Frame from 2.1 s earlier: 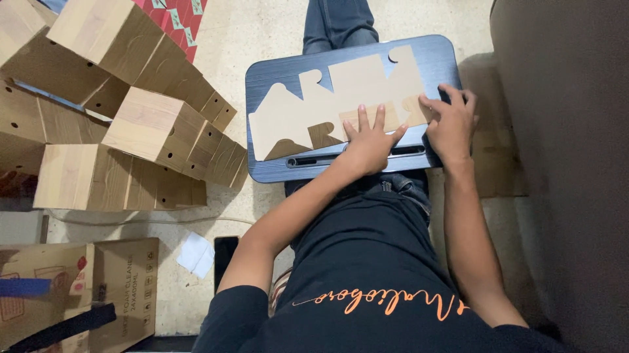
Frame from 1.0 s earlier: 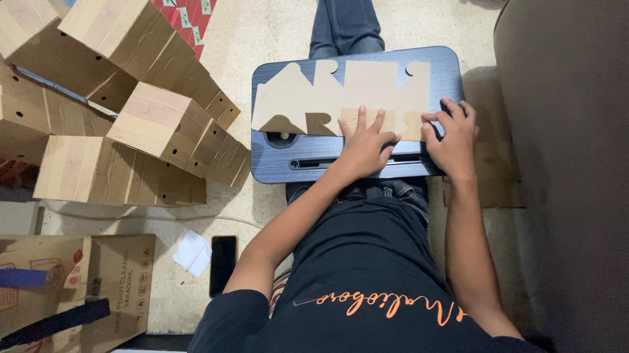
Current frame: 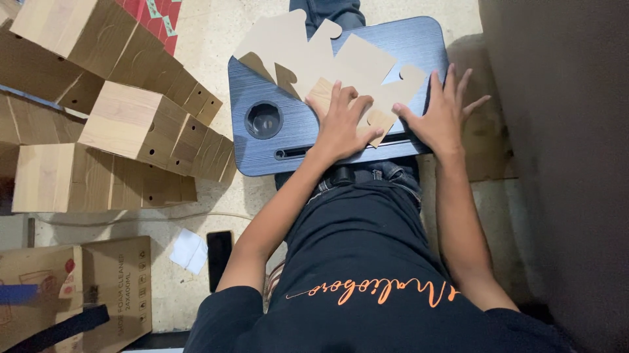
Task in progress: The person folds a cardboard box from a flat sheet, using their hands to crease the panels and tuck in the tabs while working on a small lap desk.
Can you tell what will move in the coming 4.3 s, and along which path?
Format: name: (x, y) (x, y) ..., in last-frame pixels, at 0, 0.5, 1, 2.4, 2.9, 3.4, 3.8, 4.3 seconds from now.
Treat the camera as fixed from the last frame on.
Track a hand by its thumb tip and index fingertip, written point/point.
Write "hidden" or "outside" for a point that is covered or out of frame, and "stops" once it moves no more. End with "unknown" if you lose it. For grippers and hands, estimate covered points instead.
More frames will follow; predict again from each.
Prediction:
flat die-cut cardboard box blank: (332, 76) (341, 60) (367, 51) (375, 61) (379, 60) (377, 69) (375, 68) (370, 65)
left hand: (378, 132)/(370, 103) (370, 131)/(371, 101) (346, 117)/(356, 90) (373, 132)/(360, 94) (376, 130)/(369, 107) (371, 161)/(368, 135) (359, 148)/(363, 115) (357, 146)/(354, 125)
right hand: (391, 105)/(435, 72) (397, 117)/(413, 93) (376, 140)/(378, 121) (369, 127)/(405, 94) (384, 121)/(405, 90) (434, 116)/(451, 86) (377, 130)/(379, 111) (366, 144)/(365, 140)

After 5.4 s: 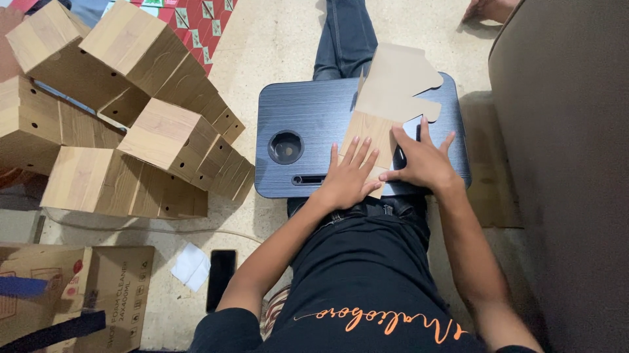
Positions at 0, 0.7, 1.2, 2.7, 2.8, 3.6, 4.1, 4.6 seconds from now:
flat die-cut cardboard box blank: (389, 110) (387, 109) (390, 111) (400, 123) (397, 124) (387, 130) (385, 136) (373, 140)
left hand: (381, 184)/(376, 152) (379, 183)/(375, 151) (381, 186)/(377, 152) (354, 190)/(364, 163) (353, 189)/(363, 164) (400, 195)/(392, 148) (399, 197)/(388, 154) (377, 201)/(375, 162)
right hand: (378, 181)/(394, 130) (381, 181)/(384, 150) (381, 187)/(391, 147) (389, 162)/(434, 119) (380, 168)/(416, 122) (376, 183)/(401, 141) (393, 179)/(426, 140) (419, 202)/(424, 164)

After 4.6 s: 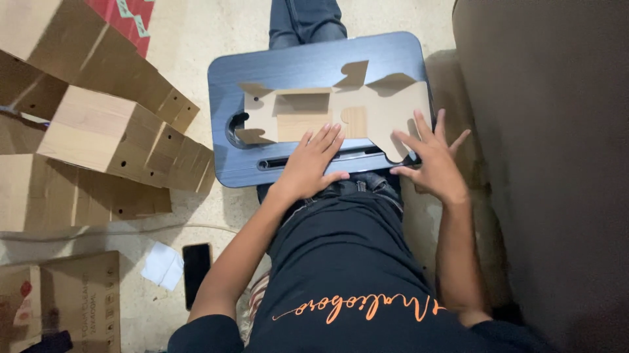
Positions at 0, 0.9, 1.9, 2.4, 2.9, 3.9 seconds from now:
flat die-cut cardboard box blank: (339, 113) (337, 112) (337, 100) (334, 101) (336, 90) (338, 79)
left hand: (349, 179)/(343, 136) (344, 170)/(343, 139) (370, 163)/(366, 125) (368, 161)/(365, 130) (362, 128)/(353, 129) (391, 124)/(395, 99)
right hand: (391, 174)/(394, 134) (401, 163)/(408, 124) (371, 129)/(389, 110) (398, 128)/(389, 114) (397, 135)/(423, 75) (412, 143)/(406, 105)

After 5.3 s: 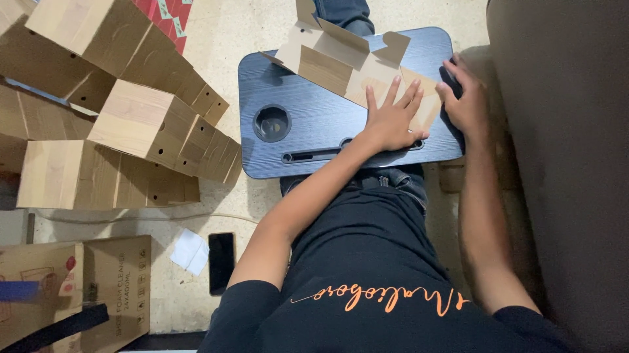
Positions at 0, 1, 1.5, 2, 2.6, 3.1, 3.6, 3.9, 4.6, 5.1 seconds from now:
left hand: (428, 134)/(421, 90) (435, 123)/(422, 85) (435, 126)/(421, 85) (433, 123)/(418, 83) (431, 121)/(418, 84) (424, 122)/(417, 86) (377, 127)/(385, 105) (343, 111)/(346, 88) (344, 122)/(355, 104) (331, 107)/(343, 94)
right hand: (439, 85)/(443, 60) (463, 86)/(466, 57) (439, 91)/(455, 69) (446, 68)/(457, 55) (428, 109)/(444, 75) (426, 110)/(415, 68) (442, 55)/(407, 47) (380, 105)/(388, 77) (355, 94)/(381, 75) (355, 97)/(376, 72)

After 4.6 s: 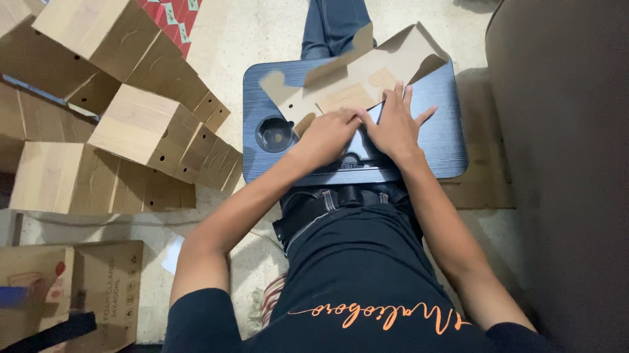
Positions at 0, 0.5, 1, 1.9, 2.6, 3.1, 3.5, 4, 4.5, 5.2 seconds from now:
left hand: (347, 135)/(358, 119) (335, 120)/(347, 109) (334, 121)/(345, 109) (340, 124)/(348, 110) (357, 141)/(364, 115) (365, 142)/(365, 119) (373, 149)/(369, 119) (378, 136)/(354, 110) (389, 139)/(385, 111) (402, 151)/(381, 104)
right hand: (360, 110)/(386, 92) (360, 112)/(381, 89) (322, 168)/(327, 144) (340, 145)/(347, 128) (346, 162)/(350, 140) (373, 150)/(393, 117) (377, 149)/(399, 117) (384, 157)/(396, 135) (371, 173)/(389, 138) (387, 147)/(400, 106)

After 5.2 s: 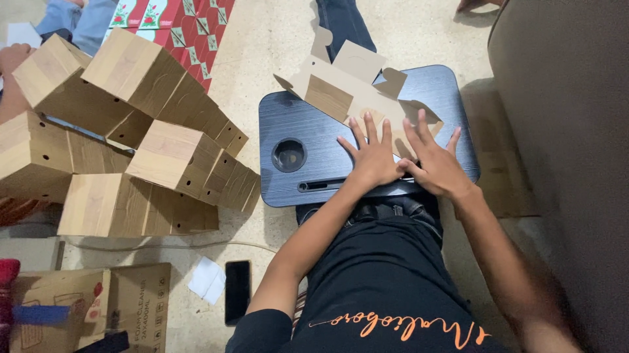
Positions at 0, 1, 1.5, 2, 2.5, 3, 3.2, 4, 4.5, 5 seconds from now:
flat die-cut cardboard box blank: (362, 103) (382, 103) (383, 102) (385, 102) (382, 99) (396, 110) (388, 109) (372, 135) (372, 137) (360, 138)
left hand: (408, 165)/(385, 122) (350, 174)/(365, 135) (379, 168)/(371, 135) (363, 154)/(365, 126) (380, 173)/(374, 140) (361, 179)/(366, 141) (355, 178)/(375, 140) (338, 183)/(363, 154) (380, 179)/(381, 153) (363, 175)/(367, 159)
right hand: (392, 162)/(403, 123) (388, 179)/(395, 155) (381, 176)/(387, 158) (379, 178)/(378, 171) (384, 150)/(380, 144) (367, 170)/(367, 149) (365, 171)/(367, 149) (375, 186)/(379, 157) (389, 176)/(410, 145) (406, 182)/(408, 166)

